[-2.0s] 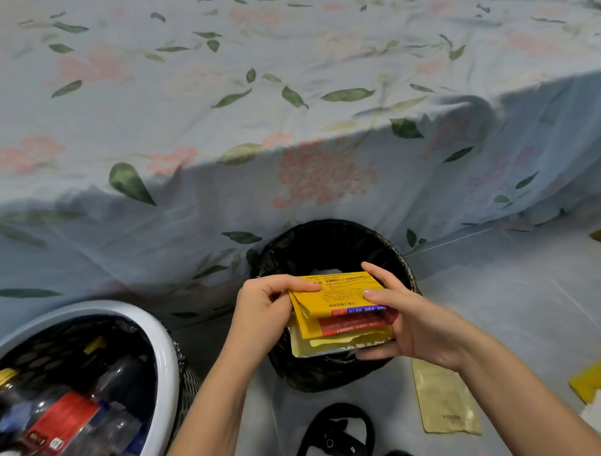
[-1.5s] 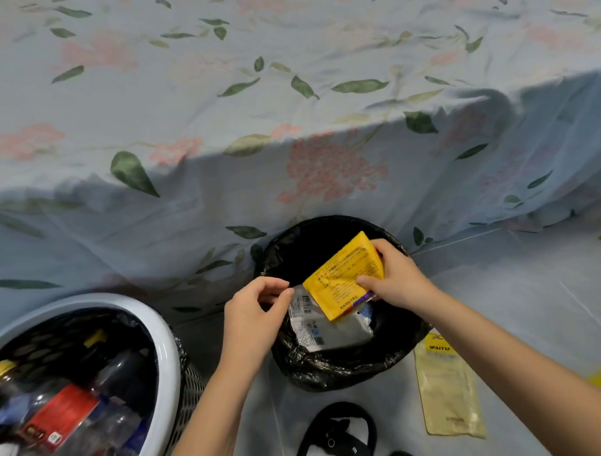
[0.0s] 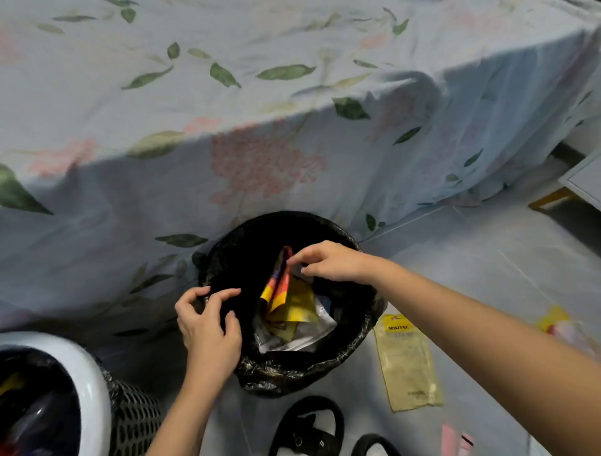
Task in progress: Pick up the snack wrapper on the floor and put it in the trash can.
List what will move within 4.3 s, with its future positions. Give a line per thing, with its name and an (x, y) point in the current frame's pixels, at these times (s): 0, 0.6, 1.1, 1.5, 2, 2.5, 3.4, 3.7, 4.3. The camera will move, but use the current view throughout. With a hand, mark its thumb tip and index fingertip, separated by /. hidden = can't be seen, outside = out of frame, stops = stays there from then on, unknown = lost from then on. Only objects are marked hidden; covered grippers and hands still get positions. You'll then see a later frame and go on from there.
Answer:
yellow WAITU pouch: (408, 362) (406, 361) (401, 360) (469, 197) (286, 321) (290, 322) (315, 313) stops
trash can with black liner: (291, 301) (296, 300) (296, 299) (297, 301) (295, 301) (304, 298) (313, 288) (313, 289) (294, 282)
left hand: (229, 313)/(237, 291) (226, 310)/(228, 277) (222, 311)/(229, 275) (246, 310)/(212, 266) (232, 314)/(217, 286) (231, 307)/(219, 279) (245, 293)/(239, 270) (247, 293)/(240, 270) (253, 290)/(222, 267)
right hand: (303, 272)/(287, 264) (401, 356)/(432, 352) (402, 356)/(419, 347) (465, 197)/(481, 184) (283, 312)/(293, 293) (312, 289)/(325, 293) (432, 425)/(471, 412) (422, 455)/(456, 422) outside/(467, 428)

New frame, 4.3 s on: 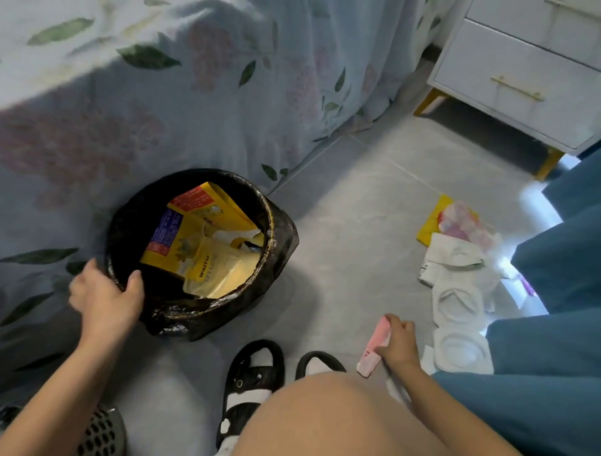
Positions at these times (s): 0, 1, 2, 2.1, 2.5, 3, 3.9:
trash can with black liner: (197, 252) (209, 250) stops
white and green wrapper: (454, 253) (449, 251) (410, 191) (394, 186) (299, 184) (216, 244) (226, 257)
left hand: (135, 273)/(94, 262) (393, 220)/(389, 219) (423, 178)/(406, 184) (418, 171)/(407, 178) (315, 169)/(309, 182) (221, 238)/(224, 240) (243, 164)/(248, 170)
right hand: (376, 350)/(386, 317) (450, 246)/(467, 230) (411, 183)/(409, 185) (396, 182)/(387, 174) (335, 179)/(329, 174) (352, 283)/(352, 275) (370, 270)/(365, 270)

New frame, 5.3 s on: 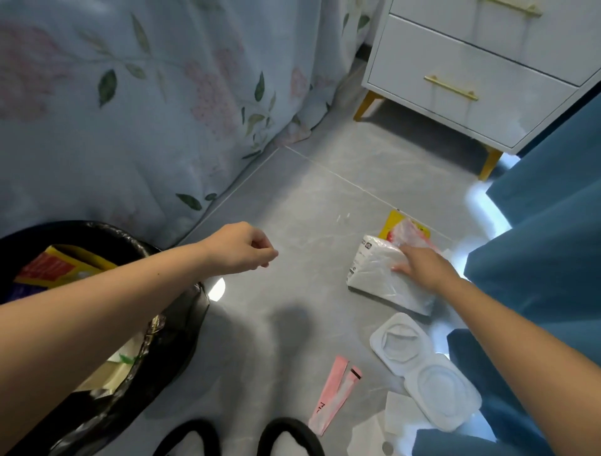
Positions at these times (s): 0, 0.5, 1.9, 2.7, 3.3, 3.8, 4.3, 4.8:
white padded mailer: (390, 275) (219, 234) (117, 339) (118, 351) stops
pink and white plastic bag: (409, 234) (409, 234) (409, 234) (409, 234) (410, 252) (405, 253) (381, 261) (298, 227)
yellow WAITU pouch: (394, 224) (394, 224) (394, 224) (394, 224) (394, 224) (389, 253) (365, 271) (326, 290)
left hand: (278, 251)/(273, 259) (193, 213)/(156, 179) (87, 331)/(73, 318) (83, 296)/(66, 292) (267, 250)/(271, 240) (275, 253)/(274, 254) (283, 252)/(287, 251) (276, 226)/(254, 219)
right hand: (389, 266)/(393, 250) (224, 222)/(248, 201) (215, 253)/(213, 241) (339, 257)/(331, 252) (430, 246)/(425, 245) (386, 264)/(415, 252) (373, 272)/(388, 258) (296, 232)/(295, 226)

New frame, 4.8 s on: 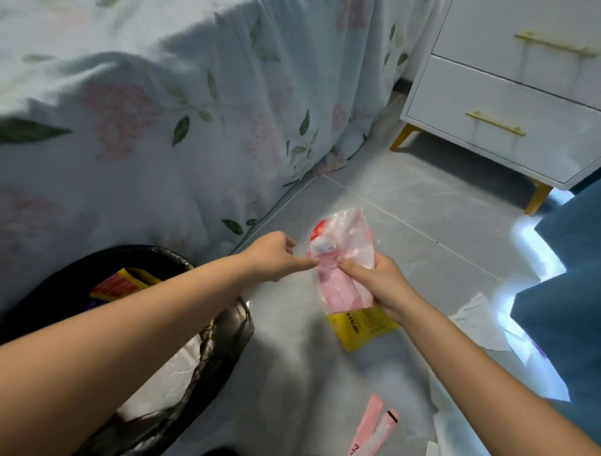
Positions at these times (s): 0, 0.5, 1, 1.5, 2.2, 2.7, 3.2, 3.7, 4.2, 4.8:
pink and white plastic bag: (343, 260) (230, 254) (43, 379) (50, 349) (144, 384) (123, 383) stops
yellow WAITU pouch: (362, 322) (362, 316) (362, 316) (362, 316) (362, 316) (362, 316) (362, 316) (369, 319) (330, 277) (91, 302)
left hand: (321, 258)/(297, 248) (202, 257)/(205, 246) (23, 336)/(55, 321) (78, 336)/(77, 329) (143, 353)/(132, 335) (144, 287)/(135, 286) (269, 277)/(265, 279) (285, 285)/(282, 291) (269, 276)/(268, 279) (60, 326)/(65, 303)
right hand: (338, 264)/(337, 257) (289, 179)/(262, 212) (82, 344)/(96, 331) (97, 353)/(105, 293) (227, 278)/(231, 239) (357, 287)/(348, 274) (359, 311)/(350, 278) (360, 323)/(354, 293) (325, 264)/(322, 252) (134, 283)/(106, 259)

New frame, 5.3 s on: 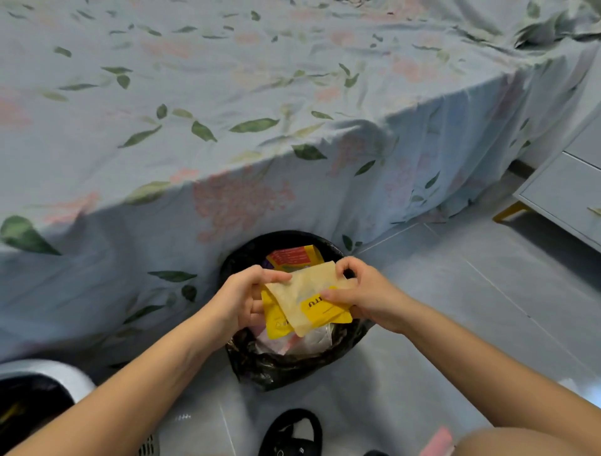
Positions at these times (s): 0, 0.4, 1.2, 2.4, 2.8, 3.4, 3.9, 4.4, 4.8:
trash can with black liner: (293, 308) (293, 308) (293, 308) (277, 300) (279, 302) (287, 303) stops
yellow WAITU pouch: (305, 299) (273, 312) (286, 325) stops
white hinged plastic lid: hidden hidden hidden (512, 430) (463, 287) (332, 264) (284, 286) (286, 289) (290, 288)
left hand: (279, 286)/(296, 285) (256, 295)/(267, 291) (284, 302)/(287, 303) (356, 297)/(339, 251) (369, 292)/(335, 258) (340, 250)/(337, 253) (294, 278)/(282, 280) (285, 286)/(261, 277) (328, 257)/(311, 237)
right hand: (321, 297)/(336, 278) (275, 301)/(290, 294) (294, 284)/(314, 269) (508, 413)/(522, 412) (465, 304)/(469, 278) (342, 259)/(332, 248) (414, 310)/(419, 288) (425, 441)/(439, 415) outside/(477, 445)

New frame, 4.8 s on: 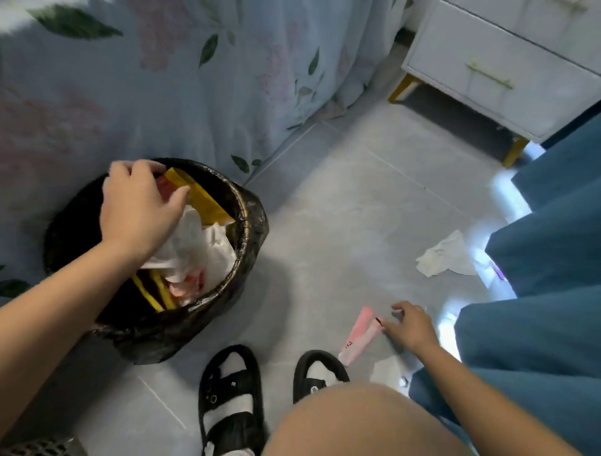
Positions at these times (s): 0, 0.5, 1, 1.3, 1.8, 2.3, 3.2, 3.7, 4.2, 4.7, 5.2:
crumpled white tissue: (449, 256) (449, 256) (439, 255) (419, 244) (385, 223) (377, 230) (372, 228) (389, 205) (387, 204) (374, 197) (255, 165)
clear plastic sleeve: hidden hidden hidden (487, 236) (487, 236) (487, 236) (459, 228) (421, 194) (405, 188) (398, 170) (259, 134)
small purple candy wrapper: (499, 272) (499, 272) (499, 272) (499, 272) (499, 272) (499, 272) (465, 262) (411, 232) (394, 236) (320, 260) (320, 260)
left hand: (186, 185)/(158, 166) (383, 226)/(377, 215) (368, 221)/(363, 221) (369, 224)/(364, 222) (390, 208)/(390, 213) (379, 208)/(378, 216) (375, 207)/(374, 213) (385, 187)/(386, 194) (387, 194)/(388, 195) (386, 177)/(385, 175) (252, 139)/(251, 160)
right hand: (381, 325)/(391, 310) (424, 298)/(430, 291) (450, 251)/(444, 229) (428, 242)/(435, 247) (396, 220)/(403, 206) (524, 246)/(515, 233) (474, 254)/(477, 262) (423, 215)/(423, 219) (424, 206)/(421, 210) (386, 185)/(386, 175) (259, 144)/(261, 145)

